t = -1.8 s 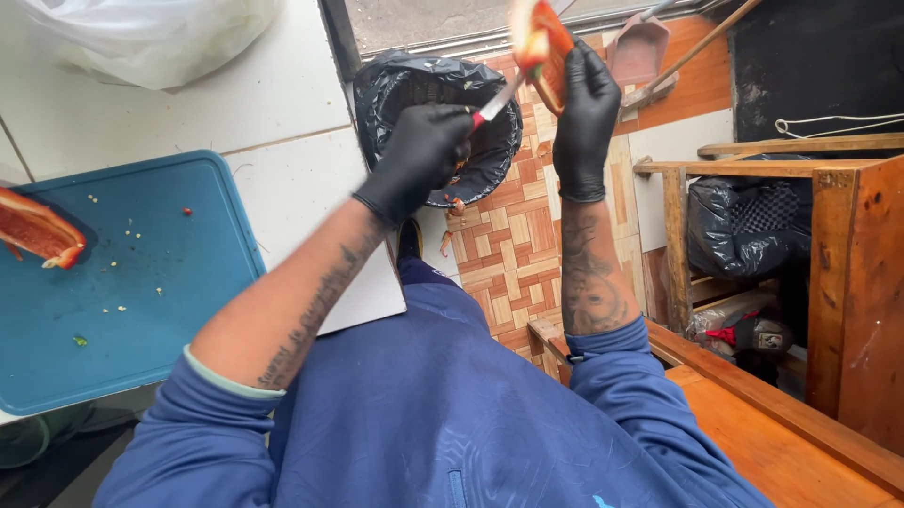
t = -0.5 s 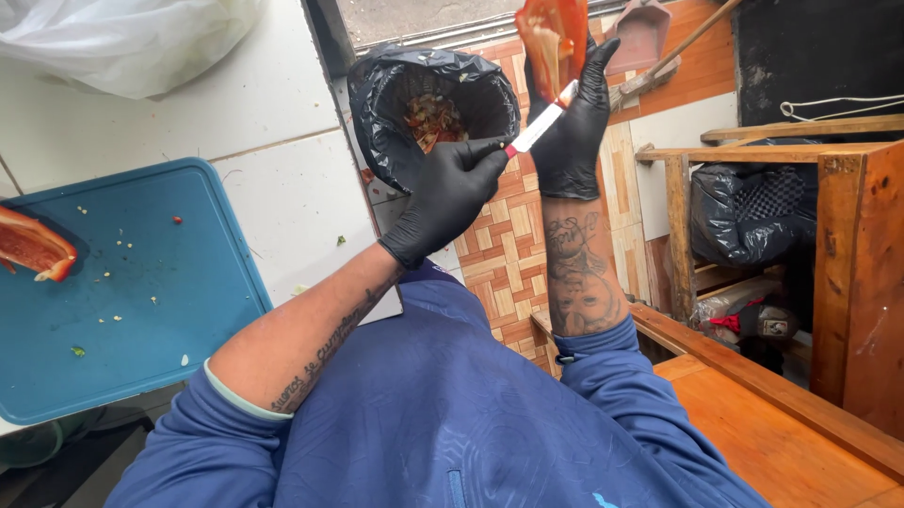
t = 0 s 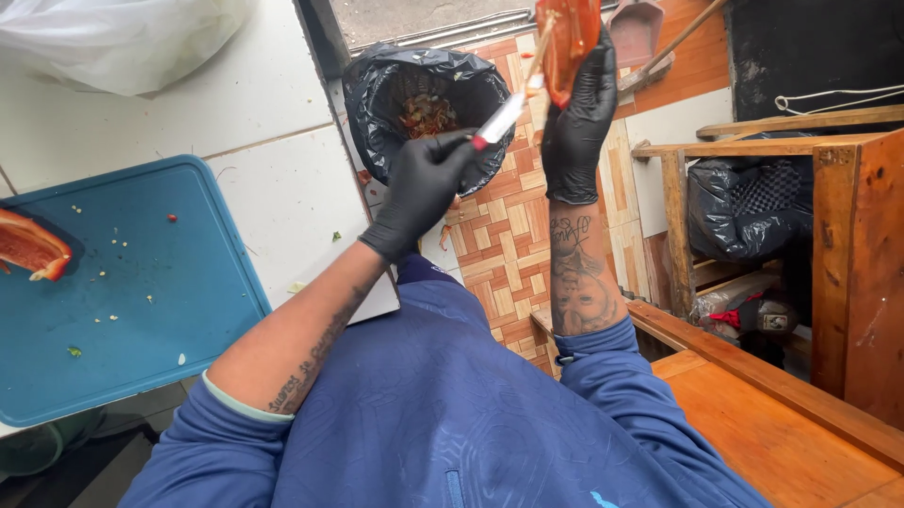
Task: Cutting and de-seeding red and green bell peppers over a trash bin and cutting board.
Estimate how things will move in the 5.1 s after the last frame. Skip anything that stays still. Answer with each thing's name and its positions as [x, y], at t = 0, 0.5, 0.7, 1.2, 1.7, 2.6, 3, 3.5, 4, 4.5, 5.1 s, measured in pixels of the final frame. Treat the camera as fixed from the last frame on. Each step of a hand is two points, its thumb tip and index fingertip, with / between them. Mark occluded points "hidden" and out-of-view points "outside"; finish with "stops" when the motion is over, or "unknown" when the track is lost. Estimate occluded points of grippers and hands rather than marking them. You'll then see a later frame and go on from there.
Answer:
red-handled knife: [497, 121] [444, 67] [430, 63] [345, 76] outside [60, 289] [327, 195] [412, 152] [407, 148] [467, 168] [488, 170]
red bell pepper piece: [568, 42] [557, 49] [560, 42] [505, 27] [69, 348] hidden hidden hidden hidden hidden hidden
red bell pepper piece: [28, 243] [28, 243] [28, 243] [28, 243] [28, 243] [210, 196] [439, 161] [497, 160] [486, 134] [505, 99] [530, 93]
left hand: [465, 147]/[478, 139] [436, 115]/[439, 99] [426, 113]/[429, 111] [377, 138]/[377, 115] [40, 377]/[50, 365] [65, 325]/[38, 291] [260, 234]/[274, 206] [334, 190]/[362, 156] [371, 170]/[378, 166] [437, 197]/[449, 201] [455, 195]/[474, 203]
right hand: [601, 63]/[591, 28] [568, 78]/[587, 34] [571, 63]/[581, 28] [519, 51]/[538, 20] [166, 290]/[156, 274] [211, 221]/[194, 169] [463, 177]/[433, 106] [529, 170]/[494, 101] [507, 139]/[485, 81] [508, 111]/[543, 60] [539, 112]/[567, 67]

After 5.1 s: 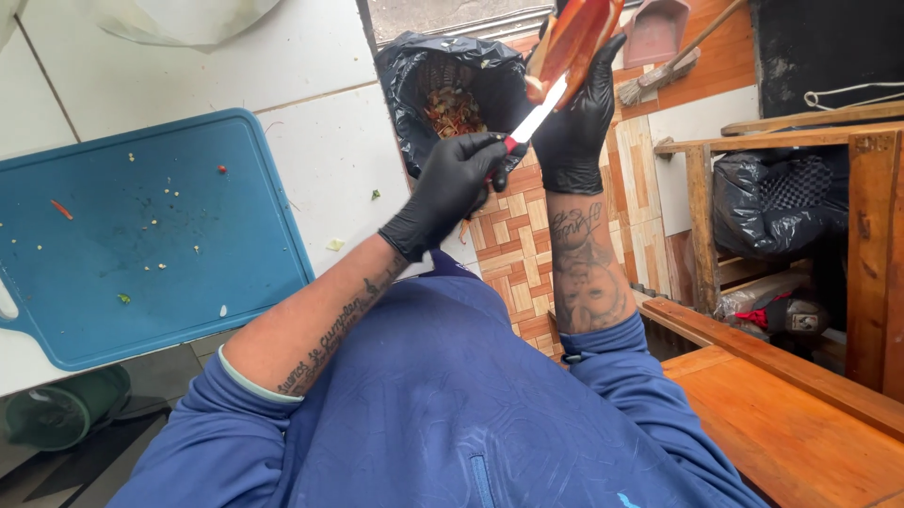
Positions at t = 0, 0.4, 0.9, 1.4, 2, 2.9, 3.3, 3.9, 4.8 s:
red-handled knife: [533, 119] [502, 54] [535, 40] [547, 122] [528, 140] [530, 58] [335, 114] [203, 494] outside
red bell pepper piece: [573, 47] [564, 48] [577, 81] [589, 64] [601, 45] [579, 70] [381, 107] hidden hidden
left hand: [500, 143]/[517, 153] [520, 91]/[522, 90] [535, 64]/[525, 32] [529, 133]/[528, 133] [513, 132]/[545, 149] [523, 103]/[521, 102] [346, 163]/[358, 174] outside outside
right hand: [583, 64]/[611, 20] [554, 67]/[595, 28] [629, 81]/[578, 57] [637, 58]/[596, 32] [618, 80]/[623, 30] [587, 92]/[580, 56] [467, 108]/[441, 86] [119, 308]/[101, 282] outside

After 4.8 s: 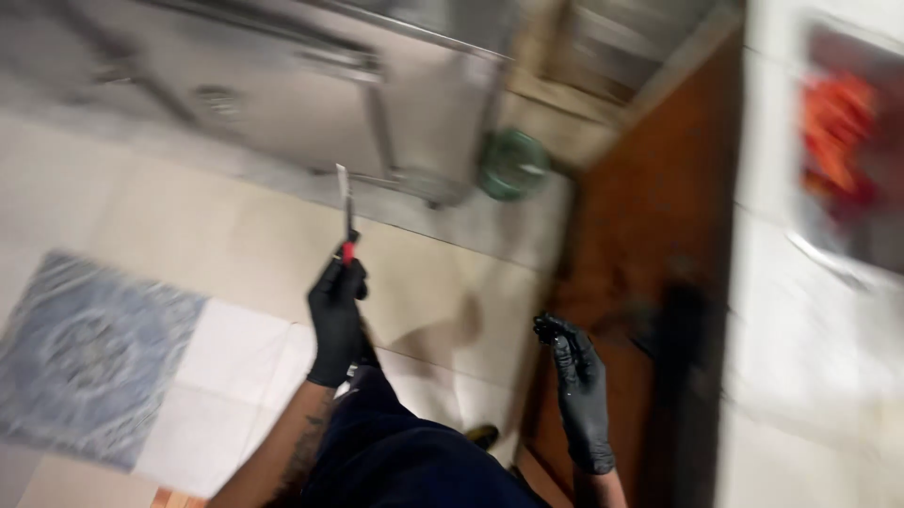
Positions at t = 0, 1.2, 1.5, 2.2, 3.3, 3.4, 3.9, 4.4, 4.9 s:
red-handled knife: [346, 219] [267, 28] outside outside [295, 61] [294, 60] [279, 59] [294, 67] [292, 63]
light blue plastic bag of green peppers: hidden [224, 38] [200, 7] [246, 40] [268, 98] stops
left hand: [359, 266]/[361, 251] [255, 50]/[234, 10] outside [253, 20]/outside [284, 94]/[273, 97] [285, 95]/[276, 98] [274, 92]/[279, 94] [284, 102]/[282, 99] [283, 99]/[276, 98]
right hand: [557, 335]/[548, 315] [297, 173]/[292, 156] [392, 191]/[391, 178] [259, 40]/[281, 7] [293, 110]/[292, 97] [294, 111]/[294, 98] [306, 117]/[305, 104] [307, 120]/[307, 108] [312, 116]/[317, 110]

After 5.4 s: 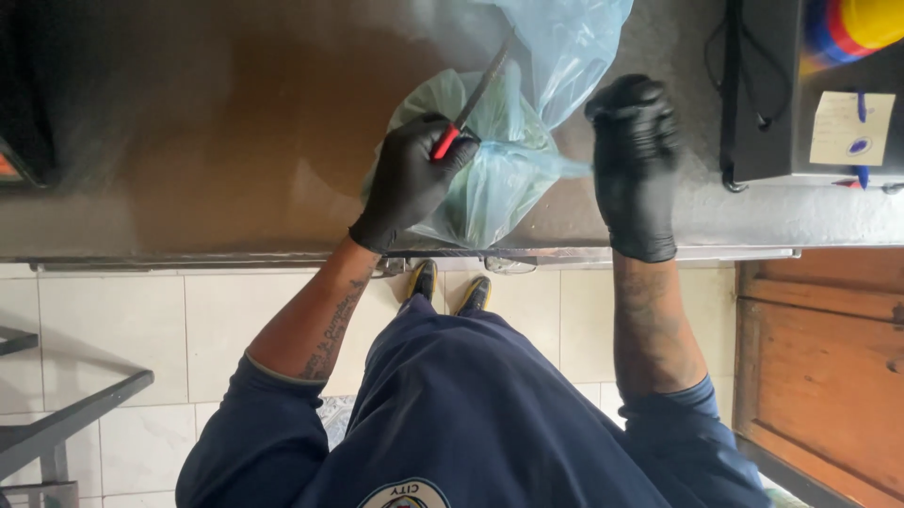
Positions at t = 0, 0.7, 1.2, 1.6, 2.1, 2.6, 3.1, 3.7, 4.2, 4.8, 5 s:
red-handled knife: [470, 102] [344, 89] [337, 134] [260, 56] [268, 80] [208, 110] [199, 110] [270, 208] [329, 163] [361, 302] [537, 370]
light blue plastic bag of green peppers: [477, 158] [450, 165] [432, 203] [411, 170] [432, 119] [421, 104] [405, 115] [476, 143] stops
large wide green pepper: hidden hidden hidden hidden [405, 117] [405, 117] [367, 97] [337, 215] [374, 192] [487, 312] [684, 415]
slim green pepper: hidden hidden hidden hidden hidden hidden hidden hidden [557, 153] [815, 409] [899, 494]
left hand: [472, 145]/[458, 148] [366, 113]/[362, 117] [379, 177]/[364, 169] [320, 89]/[315, 74] [312, 149]/[316, 150] [303, 196]/[294, 113] [282, 166]/[269, 116] [404, 245]/[369, 202] [393, 192]/[372, 184] [466, 321]/[420, 270] [612, 410]/[569, 315]
right hand: [612, 121]/[602, 114] [499, 125]/[506, 83] [488, 205]/[506, 146] [459, 188]/[466, 104] [506, 216]/[503, 196] [506, 198]/[511, 110] [386, 126]/[382, 104] [459, 253]/[456, 176] [544, 162]/[529, 146] [824, 478]/[793, 387] outside/[901, 463]

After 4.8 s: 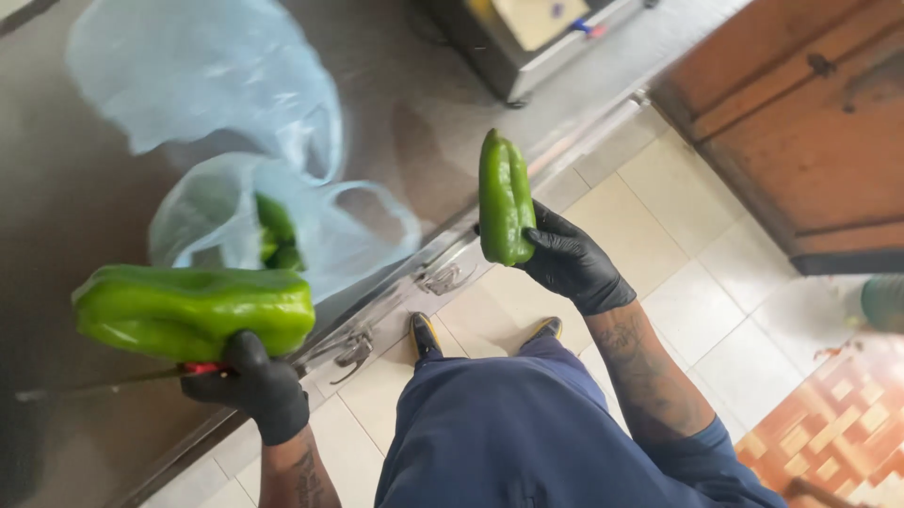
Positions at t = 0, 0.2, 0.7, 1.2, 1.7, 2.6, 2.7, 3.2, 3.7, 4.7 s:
red-handled knife: [134, 380] [281, 324] [560, 138] outside outside outside outside outside outside outside
large wide green pepper: [195, 310] [352, 267] [622, 161] outside outside outside stops
slim green pepper: [504, 199] [615, 204] [815, 186] outside outside outside outside outside outside outside
left hand: [242, 337]/[200, 331] [368, 310]/[305, 275] [601, 181]/[584, 176] outside outside outside outside outside outside outside
right hand: [538, 234]/[498, 198] [631, 236]/[611, 185] [834, 207]/[842, 164] outside outside outside outside outside outside outside

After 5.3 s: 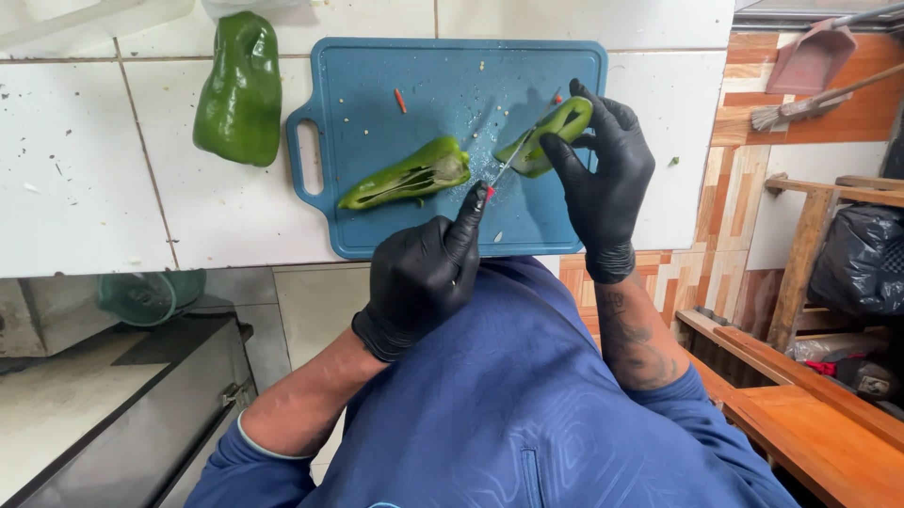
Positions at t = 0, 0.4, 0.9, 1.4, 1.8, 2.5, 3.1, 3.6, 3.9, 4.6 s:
red-handled knife: [506, 167] [521, 169] [512, 177] [499, 177] [490, 164] [458, 203] [591, 81] [770, 46] [819, 67] [832, 103]
green pepper strip: [559, 133] [539, 143] [531, 146] [520, 145] [524, 91] [515, 93] [619, 130] [748, 120] [822, 122] [828, 140]
green pepper strip: hidden hidden hidden [503, 137] [501, 84] [495, 55] stops
left hand: [464, 234]/[477, 185] [477, 248]/[498, 192] [474, 260]/[490, 201] [472, 251]/[483, 197] [464, 223]/[474, 181] [413, 242]/[436, 206] [558, 146]/[567, 128] [733, 124]/[727, 109] [751, 110]/[797, 74] [761, 123]/[802, 95]
right hand: [544, 136]/[572, 85] [522, 153]/[563, 128] [525, 159]/[550, 146] [515, 161]/[539, 143] [529, 136]/[555, 101] [528, 118]/[557, 82] [625, 151]/[647, 121] [759, 127]/[751, 94] [829, 138]/[840, 95] [881, 128]/[819, 105]

